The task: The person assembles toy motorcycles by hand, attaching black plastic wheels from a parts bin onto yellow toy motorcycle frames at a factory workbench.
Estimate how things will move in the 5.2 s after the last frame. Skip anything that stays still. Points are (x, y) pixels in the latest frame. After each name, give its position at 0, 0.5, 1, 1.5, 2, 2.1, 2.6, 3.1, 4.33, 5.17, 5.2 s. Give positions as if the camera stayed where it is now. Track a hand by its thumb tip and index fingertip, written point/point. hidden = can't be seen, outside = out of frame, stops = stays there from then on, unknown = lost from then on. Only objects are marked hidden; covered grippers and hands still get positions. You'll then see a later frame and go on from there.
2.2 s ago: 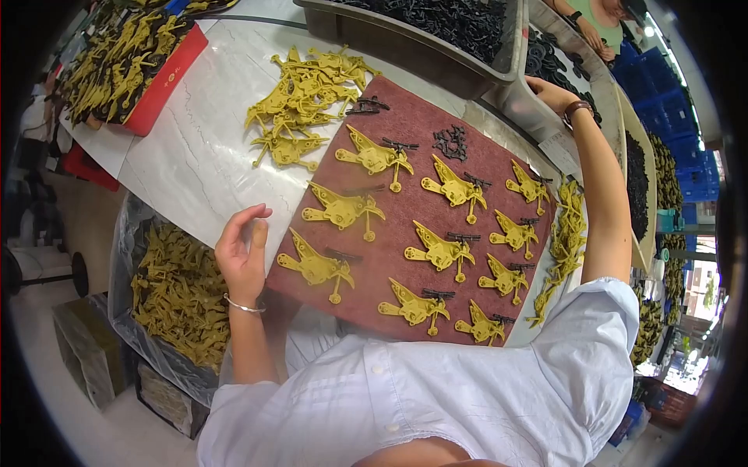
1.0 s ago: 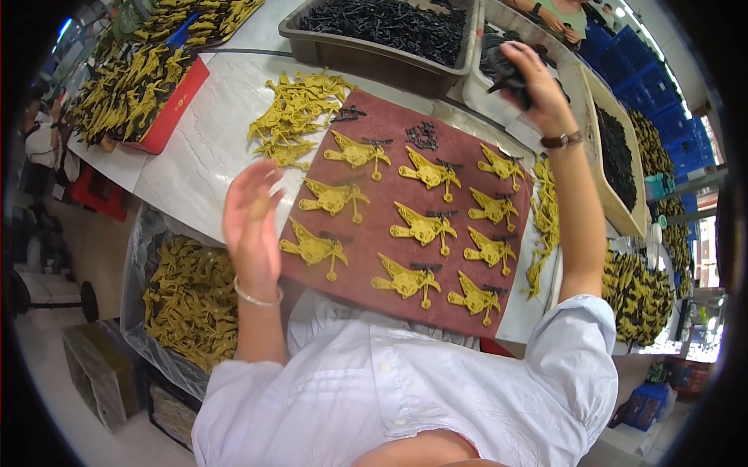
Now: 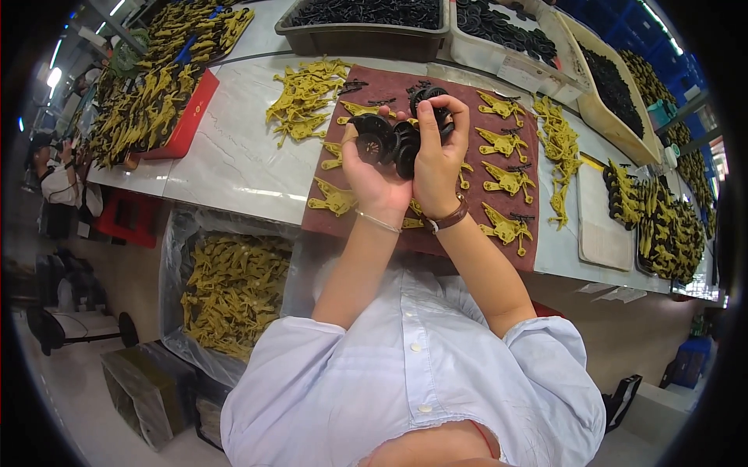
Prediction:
bunch of black toy wheels: (386, 140) (376, 149) (365, 152) (342, 174) (307, 186) (299, 189) (286, 202) (282, 210) hidden (288, 193) (290, 190)
stack of black toy wheels: (432, 110) (443, 129) (423, 170) (437, 158) (375, 93) (360, 93) (355, 96) (357, 103) (403, 114) (371, 123) (362, 132)
black toy wheel: hidden hidden hidden hidden (351, 104) (343, 108) (337, 116) stops
left hand: (347, 127)/(377, 114) (340, 140)/(366, 128) (330, 139)/(358, 131) (332, 147)/(340, 137) (289, 161)/(302, 155) (282, 166)/(295, 159) (264, 182)/(282, 173) (261, 192)/(280, 180) unknown
right hand: (420, 108)/(429, 104) (450, 126)/(452, 109) (393, 173)/(404, 161) (427, 157)/(432, 148) (355, 105)/(366, 97) (345, 108)/(356, 98) (343, 110)/(353, 103) (350, 117)/(352, 105) (397, 126)/(395, 118) (356, 137)/(352, 126) (343, 149)/(336, 137)

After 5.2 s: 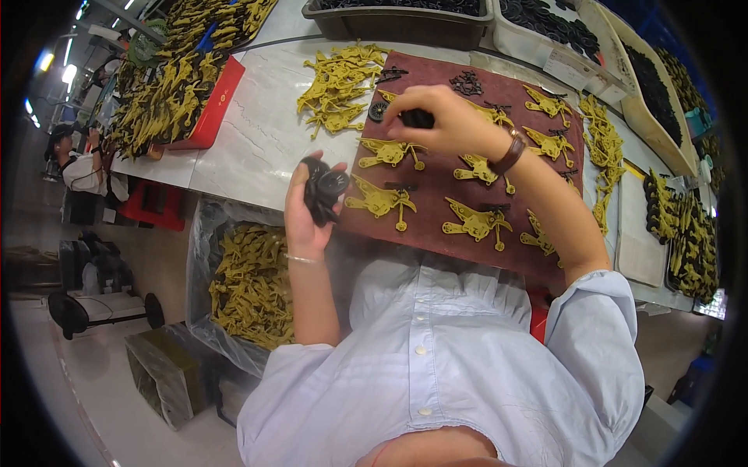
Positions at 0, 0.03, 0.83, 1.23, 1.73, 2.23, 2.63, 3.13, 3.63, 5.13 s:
bunch of black toy wheels: (324, 189) (326, 186) (321, 161) (325, 170) (331, 172) (325, 168) (331, 170) (335, 165) (324, 164) (303, 223)
stack of black toy wheels: (416, 118) (407, 129) (449, 152) (443, 162) (449, 166) (436, 166) (435, 161) (447, 139) (477, 103) (481, 95)
black toy wheel: hidden hidden hidden (345, 152) (360, 154) (356, 148) (361, 155) stops
left hand: (295, 169)/(316, 155) (297, 165)/(318, 152) (310, 130)/(328, 126) (338, 141)/(341, 143) (363, 144)/(363, 152) (356, 139)/(351, 147) (364, 146)/(359, 153) (370, 152)/(356, 151) (355, 142)/(342, 153) (293, 188)/(324, 186)
right hand: (400, 133)/(395, 121) (386, 147)/(378, 133) (437, 166)/(436, 158) (437, 178)/(436, 171) (440, 178)/(439, 169) (426, 178)/(427, 168) (429, 169)/(429, 162) (425, 148)/(422, 133) (459, 112)/(461, 106) (463, 104)/(469, 97)

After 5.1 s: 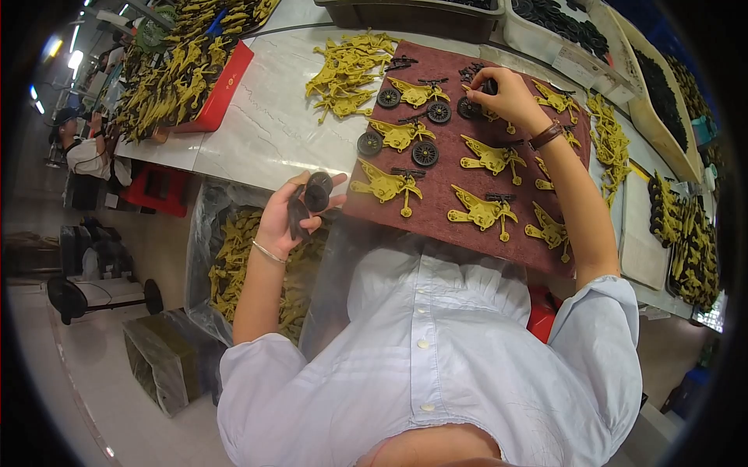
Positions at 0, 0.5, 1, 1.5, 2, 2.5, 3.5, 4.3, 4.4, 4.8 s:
bunch of black toy wheels: (306, 208) (312, 217) (319, 193) (320, 193) (322, 189) (318, 191) (354, 243) (359, 258) (361, 260) (367, 222)
stack of black toy wheels: (489, 88) (482, 90) (495, 123) (477, 144) (491, 146) (527, 221) (549, 180) hidden hidden hidden
black toy wheel: (318, 190) (329, 192) (350, 188) (351, 192) (355, 187) stops
black toy wheel: hidden hidden (479, 136) (464, 158) stops
black toy wheel: hidden hidden hidden hidden hidden hidden (378, 229) (375, 229) (381, 228) (400, 215)
left hand: (298, 172)/(329, 171) (316, 180)/(325, 181) (341, 187)/(342, 183) (345, 187)/(343, 183) (349, 185)/(347, 183) (343, 179)/(341, 184) (356, 198)/(398, 205) (361, 219)/(378, 219) (374, 221)/(383, 219) (393, 216)/(388, 207)
right hand: (471, 95)/(476, 89) (467, 96)/(469, 89) (479, 138)/(475, 128) (463, 160)/(465, 144) (477, 155)/(476, 141) (508, 235)/(503, 217) (521, 181)/(540, 167) (530, 182)/(528, 174) (529, 170)/(529, 165) (521, 174)/(518, 166)

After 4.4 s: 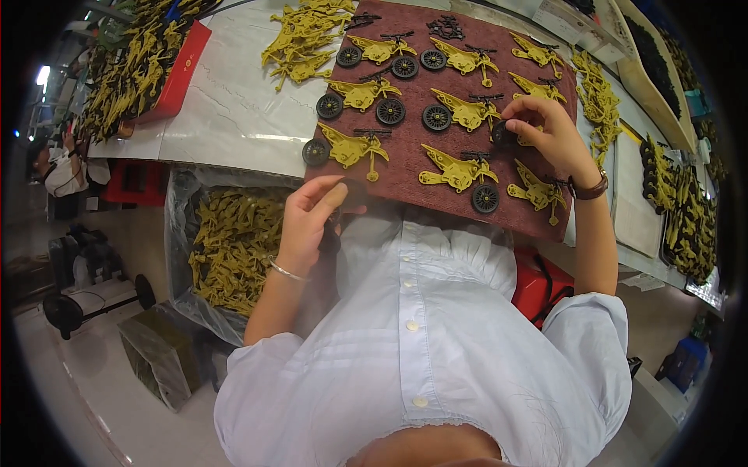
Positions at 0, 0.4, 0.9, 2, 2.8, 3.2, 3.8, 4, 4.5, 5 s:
bunch of black toy wheels: (328, 231) (332, 190) (334, 182) (338, 181) (464, 106) (451, 74) (454, 70) (461, 66) (461, 68) (461, 60)
black toy wheel: (349, 194) (370, 179) (374, 176) (374, 175) hidden hidden (373, 175) stops
black toy wheel: hidden hidden hidden hidden (490, 133) (533, 68) (490, 77) (494, 75) (482, 64) (488, 73)
left hand: (339, 187)/(349, 184) (360, 180)/(354, 172) (363, 169)/(358, 165) (361, 164)/(352, 165) (420, 67)/(467, 90) (444, 55)/(461, 58) (469, 77)/(461, 67) (477, 75)/(464, 66) (479, 71)/(467, 67) (468, 55)/(465, 56)
right hand: (510, 125)/(509, 120) (501, 129)/(497, 120) (499, 131)/(493, 121) (388, 183)/(388, 166) (486, 150)/(500, 124) (537, 73)/(533, 63) (488, 73)/(492, 75) (492, 71)/(492, 73) (489, 56)/(483, 56) (493, 66)/(492, 65)

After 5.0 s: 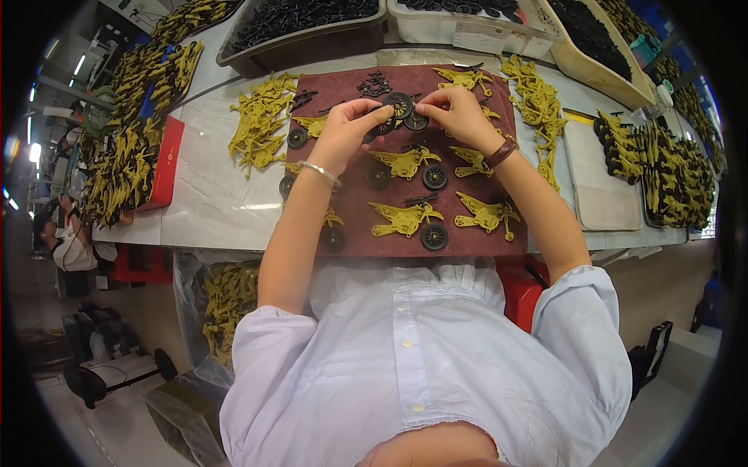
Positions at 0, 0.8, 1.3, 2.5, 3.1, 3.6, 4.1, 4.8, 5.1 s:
bunch of black toy wheels: (386, 117) (425, 83) hidden hidden hidden hidden hidden hidden hidden
black toy wheel: hidden (471, 68) (487, 90) stops
left hand: (389, 111)/(389, 111) (441, 80)/(432, 80) (444, 88)/(439, 83) (446, 135)/(455, 120) (442, 127)/(445, 112) (372, 131)/(374, 115) (356, 140)/(358, 125) (358, 144)/(359, 130) (356, 147)/(356, 134)
right hand: (420, 109)/(422, 107) (471, 69)/(471, 67) (487, 94)/(484, 87) (473, 126)/(474, 118) (470, 112)/(470, 105) (419, 26)/(410, 10) (413, 35)/(402, 25) (413, 31)/(405, 34) (408, 22)/(411, 30)

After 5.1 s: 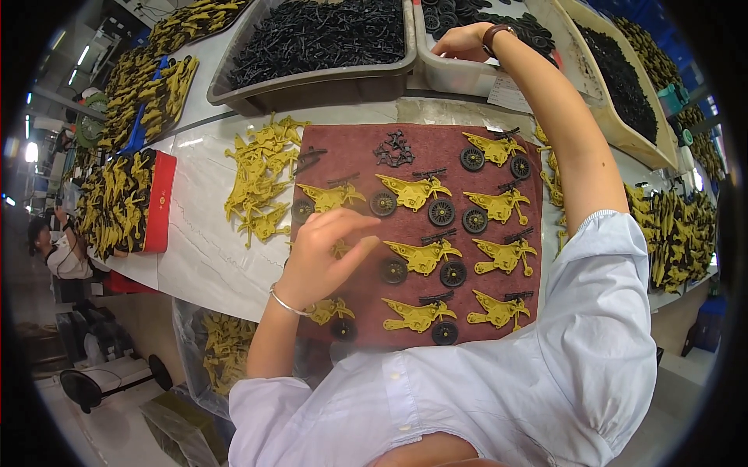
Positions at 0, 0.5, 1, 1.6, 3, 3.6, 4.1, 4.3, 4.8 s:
left hand: (374, 245)/(373, 227) (370, 247)/(370, 229) (364, 246)/(367, 229) (353, 250)/(352, 231) (359, 261)/(361, 242) (354, 263)/(356, 244) (357, 271)/(359, 253) (360, 268)/(361, 250) (366, 267)/(367, 250)
right hand: (434, 58)/(436, 67) (445, 63)/(439, 66) (495, 67)/(490, 62) (483, 40)/(491, 10) (522, 79)/(512, 68) (531, 77)/(520, 73) (529, 86)/(523, 80) (525, 81)/(517, 78) (523, 85)/(509, 81)

